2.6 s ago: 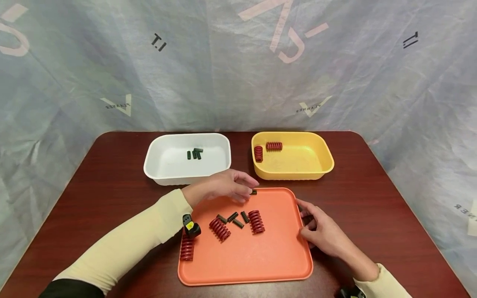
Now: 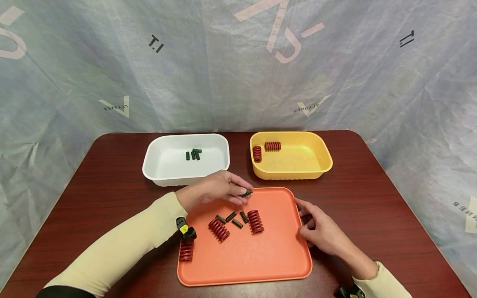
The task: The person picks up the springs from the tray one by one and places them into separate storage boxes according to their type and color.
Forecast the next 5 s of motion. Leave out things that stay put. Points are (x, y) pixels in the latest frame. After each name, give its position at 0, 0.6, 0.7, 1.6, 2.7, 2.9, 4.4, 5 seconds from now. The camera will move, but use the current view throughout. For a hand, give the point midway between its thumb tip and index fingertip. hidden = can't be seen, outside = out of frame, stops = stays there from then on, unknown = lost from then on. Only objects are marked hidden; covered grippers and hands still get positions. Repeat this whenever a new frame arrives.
small dark green spring: (246, 194) (233, 173) (231, 170) (205, 150) (180, 151) (179, 150) hidden (187, 158)
left hand: (249, 191) (235, 171) (232, 167) (206, 146) (182, 147) (181, 147) (200, 156) (231, 194)

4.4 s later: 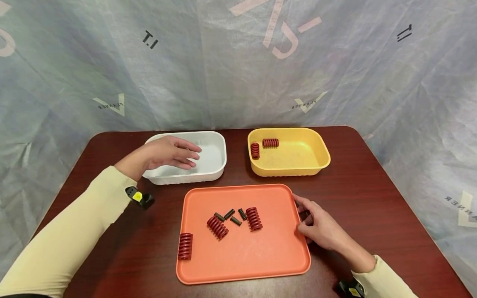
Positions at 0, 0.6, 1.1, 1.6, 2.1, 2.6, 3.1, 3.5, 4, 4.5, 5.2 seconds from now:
small dark green spring: (229, 214) (229, 214) (229, 214) (229, 214) (232, 212) (232, 207) (230, 194) (222, 181) (205, 160) (195, 152) (190, 152)
left hand: (197, 154) (229, 192) (234, 207) (233, 214) (234, 214) (233, 210) (231, 195) (224, 180) (206, 158) (196, 150) (191, 152)

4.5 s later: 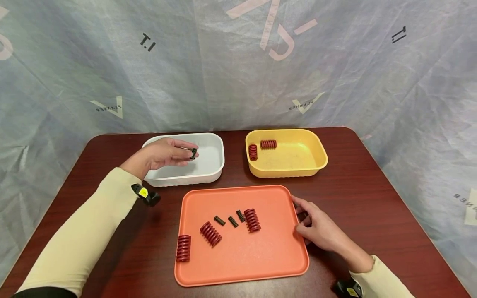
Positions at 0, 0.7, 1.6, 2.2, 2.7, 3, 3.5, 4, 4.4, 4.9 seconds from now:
small dark green spring: (219, 220) (219, 220) (219, 220) (219, 220) (219, 220) (219, 220) (219, 220) (220, 220) (222, 212) (221, 205)
left hand: (194, 152) (189, 154) (181, 152) (186, 150) (207, 168) (219, 189) (222, 208) (225, 211) (223, 209) (224, 200)

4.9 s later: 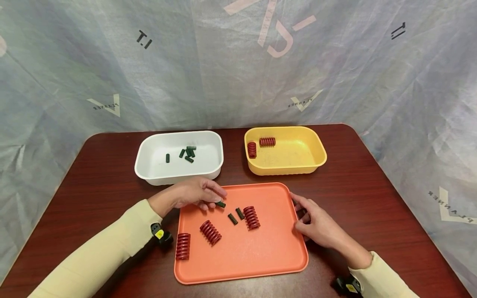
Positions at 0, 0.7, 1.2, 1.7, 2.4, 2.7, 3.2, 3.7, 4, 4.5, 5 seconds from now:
small dark green spring: (220, 204) (222, 203) (219, 193) (211, 170) (184, 147) (180, 145) (177, 147) (174, 148) (174, 150) (175, 166) (175, 166)
left hand: (223, 199) (224, 199) (222, 190) (212, 168) (184, 145) (180, 143) (177, 145) (176, 146) (176, 147) (181, 142) (207, 156)

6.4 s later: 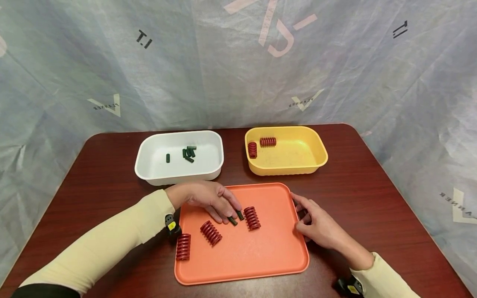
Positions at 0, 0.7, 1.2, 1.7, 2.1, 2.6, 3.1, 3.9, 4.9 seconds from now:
small dark green spring: (233, 220) (229, 213) (229, 204) (229, 185) (213, 162) (194, 148) (187, 158) (172, 174) (172, 174)
left hand: (236, 213) (234, 206) (236, 195) (231, 177) (213, 153) (193, 140) (187, 147) (187, 146) (231, 180)

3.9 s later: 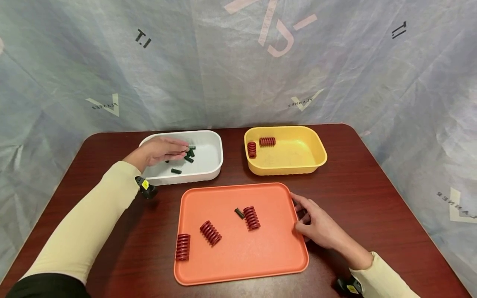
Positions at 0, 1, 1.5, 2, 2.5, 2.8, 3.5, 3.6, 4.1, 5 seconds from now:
small dark green spring: (239, 213) (239, 213) (239, 213) (240, 214) (234, 212) (232, 212) (227, 186) (224, 180) (200, 154) (179, 154)
left hand: (186, 146) (230, 180) (239, 198) (241, 203) (236, 209) (236, 206) (227, 182) (224, 175) (197, 150) (181, 149)

